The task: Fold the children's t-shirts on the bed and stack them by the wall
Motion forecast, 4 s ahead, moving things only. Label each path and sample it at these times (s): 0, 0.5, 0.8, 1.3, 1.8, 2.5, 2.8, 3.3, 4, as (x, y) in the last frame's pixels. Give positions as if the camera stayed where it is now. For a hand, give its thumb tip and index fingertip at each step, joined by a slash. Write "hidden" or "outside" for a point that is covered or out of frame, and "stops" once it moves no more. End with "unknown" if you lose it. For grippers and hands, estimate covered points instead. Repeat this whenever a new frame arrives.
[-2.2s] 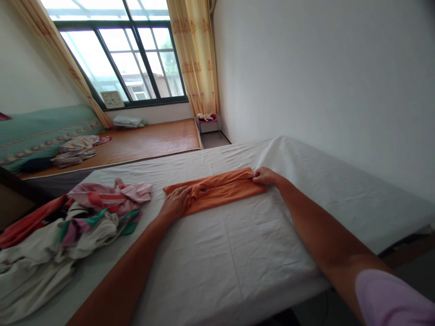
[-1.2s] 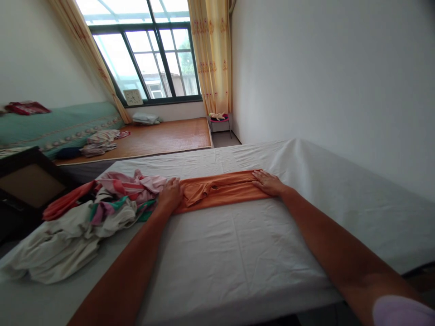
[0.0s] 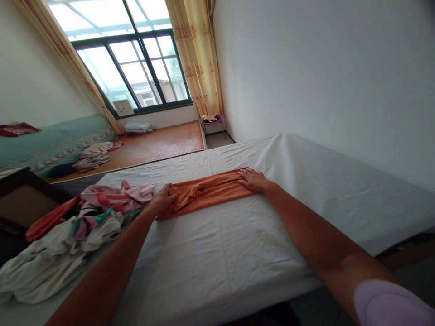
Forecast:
orange t-shirt: (207, 192) (227, 186) (239, 185) (241, 184) (233, 185) (237, 183) (238, 183) (236, 181) hidden
left hand: (176, 196)/(173, 185) (206, 172)/(211, 163) (236, 172)/(241, 165) (236, 168)/(238, 165) (229, 189)/(221, 177) (232, 193)/(225, 179) (231, 193)/(225, 179) (231, 193)/(225, 180) (222, 187)/(220, 180)
right hand: (238, 181)/(237, 174) (264, 162)/(258, 161) (262, 163)/(257, 162) (265, 156)/(259, 153) (237, 177)/(238, 170) (248, 174)/(249, 163) (244, 176)/(249, 180) (242, 173)/(242, 173) unknown

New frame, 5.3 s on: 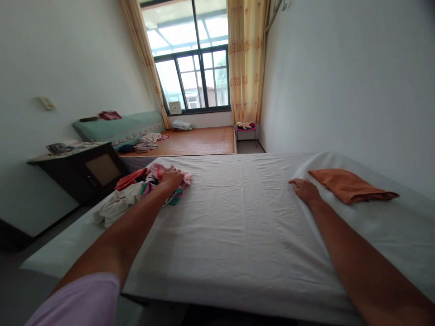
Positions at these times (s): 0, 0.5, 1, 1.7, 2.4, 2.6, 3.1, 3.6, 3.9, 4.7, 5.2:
pink t-shirt with red collar: (169, 177) (240, 182) (243, 188) (245, 208) (241, 209) (239, 186) (246, 190) (246, 198) (246, 199) (247, 202) (246, 204)
left hand: (184, 179)/(185, 180) (257, 166)/(260, 170) (228, 187)/(229, 182) (208, 182)/(212, 184) (203, 187)/(207, 184) (202, 167)/(204, 162) (223, 196)/(228, 186) unknown
right hand: (296, 185)/(291, 182) (264, 186)/(262, 174) (275, 181)/(277, 173) (282, 185)/(286, 193) (257, 171)/(253, 166) (273, 160)/(270, 153) (265, 197)/(263, 197) (276, 201)/(285, 205) (283, 205)/(281, 203) (282, 186)/(282, 189) (279, 188)/(278, 191)

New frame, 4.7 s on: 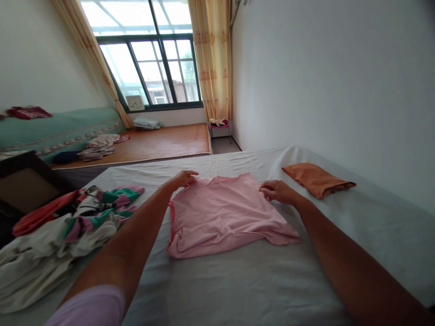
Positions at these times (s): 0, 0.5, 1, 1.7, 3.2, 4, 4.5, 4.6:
pink t-shirt with red collar: (226, 215) (225, 216) (225, 213) (223, 209) (215, 215) (208, 222) (205, 244) (206, 235)
left hand: (197, 177)/(197, 175) (199, 178)/(199, 177) (194, 182)/(197, 176) (175, 254)/(185, 248) (192, 208)/(197, 201) (172, 299)/(175, 300) (129, 308)/(146, 291) (144, 252)/(156, 243)
right hand: (261, 191)/(261, 194) (258, 193)/(257, 196) (260, 193)/(260, 196) (263, 196)/(257, 192) (248, 195)/(243, 192) (274, 238)/(263, 237) (274, 257)/(273, 254) (266, 235)/(266, 233)

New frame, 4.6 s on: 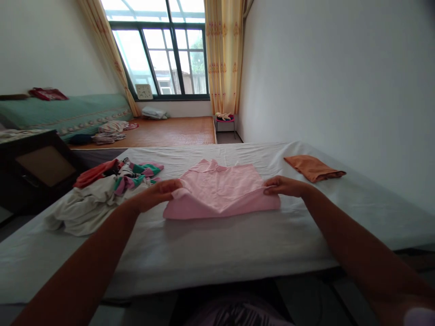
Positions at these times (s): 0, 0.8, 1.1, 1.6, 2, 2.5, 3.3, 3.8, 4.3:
left hand: (180, 195)/(185, 195) (184, 196)/(189, 190) (191, 202)/(192, 202) (173, 210)/(180, 210) (176, 213)/(180, 214) (211, 183)/(211, 175) (186, 179)/(184, 173) (189, 171)/(189, 169) (202, 165)/(201, 163)
right hand: (266, 196)/(265, 198) (262, 191)/(259, 184) (252, 198)/(251, 194) (269, 203)/(255, 205) (261, 201)/(258, 204) (221, 183)/(218, 177) (239, 179)/(235, 173) (247, 167)/(245, 162) (249, 168)/(245, 166)

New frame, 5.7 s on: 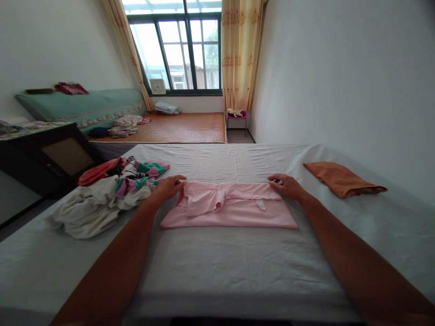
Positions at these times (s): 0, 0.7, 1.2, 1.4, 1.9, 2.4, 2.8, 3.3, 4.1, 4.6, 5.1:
pink t-shirt with red collar: (228, 205) (229, 204) (231, 204) (230, 204) (231, 204) (229, 204) (233, 204) (231, 204) (200, 207) (198, 207) (201, 206)
left hand: (185, 184)/(186, 181) (188, 179)/(192, 176) (219, 209)/(228, 197) (218, 209)/(226, 197) (209, 206)/(214, 191) (211, 203)/(219, 196) (207, 205)/(216, 201) (202, 196)/(209, 194) (189, 183)/(193, 179) (185, 188)/(190, 182) (204, 197)/(208, 188)
right hand: (271, 183)/(267, 181) (269, 180)/(265, 178) (247, 200)/(239, 191) (249, 198)/(243, 186) (253, 194)/(251, 183) (250, 200)/(246, 189) (274, 193)/(274, 184) (271, 196)/(280, 201) (203, 178)/(204, 177) (207, 201)/(203, 192) (208, 200)/(204, 196)

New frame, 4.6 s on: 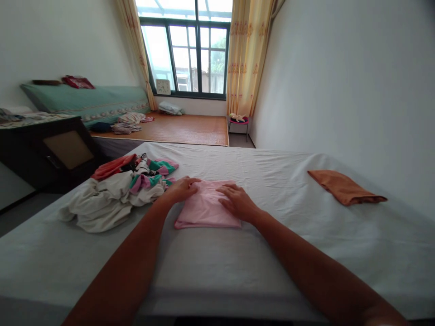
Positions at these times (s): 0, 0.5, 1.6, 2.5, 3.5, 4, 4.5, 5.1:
pink t-shirt with red collar: (209, 206) (212, 205) (211, 201) (211, 205) (246, 187) (337, 150) (353, 186) (353, 186)
left hand: (197, 187)/(201, 181) (215, 197)/(218, 189) (205, 190)/(208, 183) (206, 191)/(209, 184) (206, 189)/(207, 183) (205, 190)/(207, 183) (206, 191)/(207, 183) (220, 228)/(228, 218)
right hand: (220, 200)/(215, 192) (221, 200)/(215, 196) (210, 224)/(201, 213) (226, 192)/(226, 195) (254, 179)/(252, 179) (351, 152)/(344, 152) (379, 184)/(387, 176) (240, 201)/(234, 191)

